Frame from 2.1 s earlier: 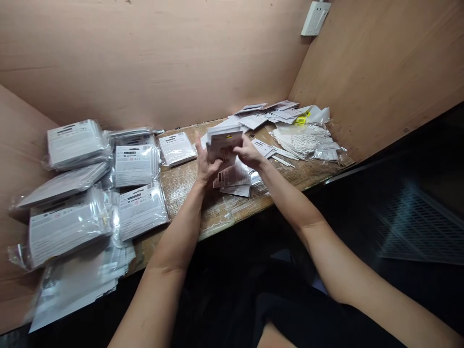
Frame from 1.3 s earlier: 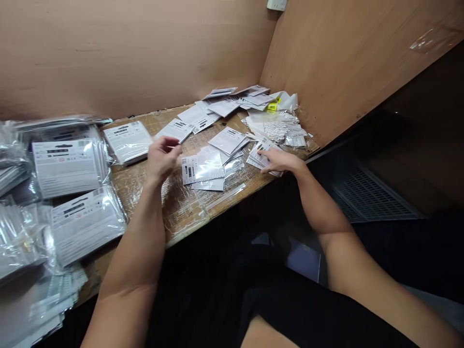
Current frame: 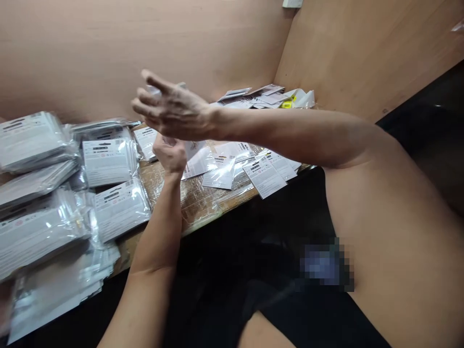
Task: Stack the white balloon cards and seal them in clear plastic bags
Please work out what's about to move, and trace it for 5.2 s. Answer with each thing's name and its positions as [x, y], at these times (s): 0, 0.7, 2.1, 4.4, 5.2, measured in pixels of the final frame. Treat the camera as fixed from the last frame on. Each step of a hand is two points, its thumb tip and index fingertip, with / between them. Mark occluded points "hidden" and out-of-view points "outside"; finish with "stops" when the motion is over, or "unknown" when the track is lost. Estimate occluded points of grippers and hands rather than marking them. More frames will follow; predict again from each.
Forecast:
first stack of white balloon cards: [268, 171] [133, 119] [252, 177] [207, 137] [194, 170]
left hand: [180, 135]/[172, 134] [143, 125]/[133, 123] [255, 176]/[255, 172] [213, 150]/[194, 134] [195, 169]/[190, 170]
right hand: [162, 131]/[165, 116] [205, 133]/[205, 139] [278, 156]/[290, 162] [215, 153]/[209, 130] [190, 195]/[185, 196]

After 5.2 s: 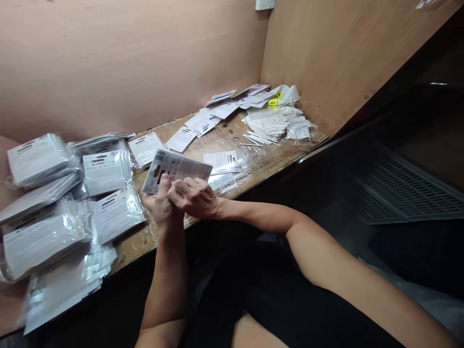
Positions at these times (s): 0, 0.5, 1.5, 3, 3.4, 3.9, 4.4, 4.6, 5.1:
first stack of white balloon cards: [176, 174] [156, 213] [242, 207] [242, 226] [233, 215] [196, 187] stops
clear plastic bag: hidden hidden [212, 219] [223, 210] [221, 206] [198, 191] stops
left hand: [168, 173]/[169, 174] [170, 215]/[157, 224] [212, 231]/[212, 227] [212, 223]/[223, 224] [220, 225]/[224, 223] [192, 187]/[171, 177] [195, 201]/[179, 188] [197, 208]/[180, 190] [193, 206]/[190, 205]
right hand: [173, 198]/[170, 199] [181, 225]/[172, 204] [247, 203]/[242, 201] [242, 222]/[244, 216] [235, 210]/[238, 203] [205, 192]/[203, 164] [210, 189]/[208, 178] [212, 193]/[208, 181] [216, 193]/[216, 192]

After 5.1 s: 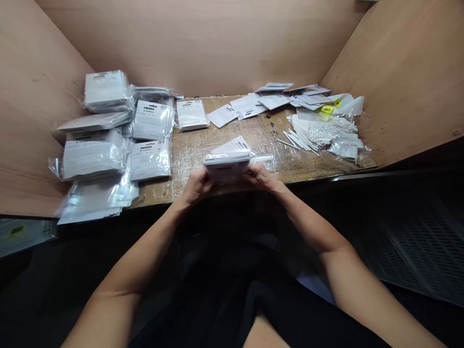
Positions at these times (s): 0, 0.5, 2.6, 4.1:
clear plastic bag: [228, 171] [233, 166] [225, 183] [223, 174]
left hand: [216, 181]/[213, 179] [228, 161]/[221, 155] [227, 178]/[230, 166] [209, 181]/[205, 184]
right hand: [241, 178]/[241, 177] [240, 168]/[242, 158] [284, 235]/[289, 241] [229, 171]/[239, 162]

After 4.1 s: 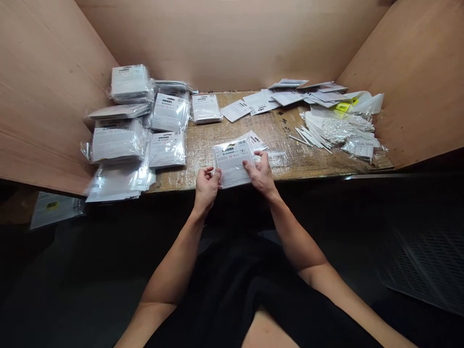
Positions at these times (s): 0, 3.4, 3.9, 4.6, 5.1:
first stack of white balloon cards: [235, 161] [205, 83] stops
second stack of white balloon cards: hidden [230, 110] [227, 110] [254, 129] [258, 128]
clear plastic bag: [235, 161] [205, 83] stops
left hand: [222, 167]/[217, 170] [224, 107]/[223, 108] [219, 108]/[219, 104] [251, 123]/[246, 123] [252, 129]/[246, 120]

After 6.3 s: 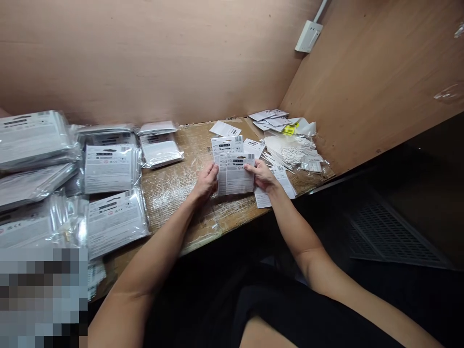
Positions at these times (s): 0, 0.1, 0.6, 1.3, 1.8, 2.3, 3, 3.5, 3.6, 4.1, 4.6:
second stack of white balloon cards: [233, 169] [229, 168] [222, 164] [205, 158] [214, 148] [250, 198] [251, 185] [206, 203] [202, 201] [198, 203] [198, 195]
left hand: [219, 164]/[221, 164] [221, 166]/[222, 164] [221, 167]/[216, 160] [202, 161]/[199, 158] [200, 156]/[214, 158] [252, 198]/[252, 193] [234, 178]/[237, 174] unknown
right hand: [244, 166]/[243, 164] [240, 165]/[240, 163] [232, 151]/[231, 148] [253, 133]/[250, 128] [226, 168]/[219, 160] [288, 172]/[292, 182] [260, 192]/[256, 179] [219, 220]/[215, 193] [219, 220]/[213, 194] [235, 148]/[240, 140] [203, 223]/[193, 208]

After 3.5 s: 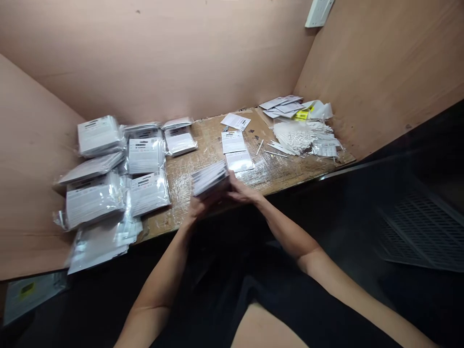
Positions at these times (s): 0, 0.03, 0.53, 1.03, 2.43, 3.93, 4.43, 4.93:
second stack of white balloon cards: [211, 181] [208, 180] [205, 181] [204, 173] [286, 210] [286, 216] [269, 231] [272, 219]
clear plastic bag: [243, 166] [243, 166] [243, 166] [243, 166] [245, 164] [246, 209] [249, 202] [243, 206]
right hand: [221, 195]/[220, 174] [221, 195]/[219, 175] [240, 135]/[245, 127] [208, 197]/[201, 185] [297, 219]/[292, 215] [293, 222]/[291, 226] [276, 231]/[267, 223] [277, 222]/[275, 218]

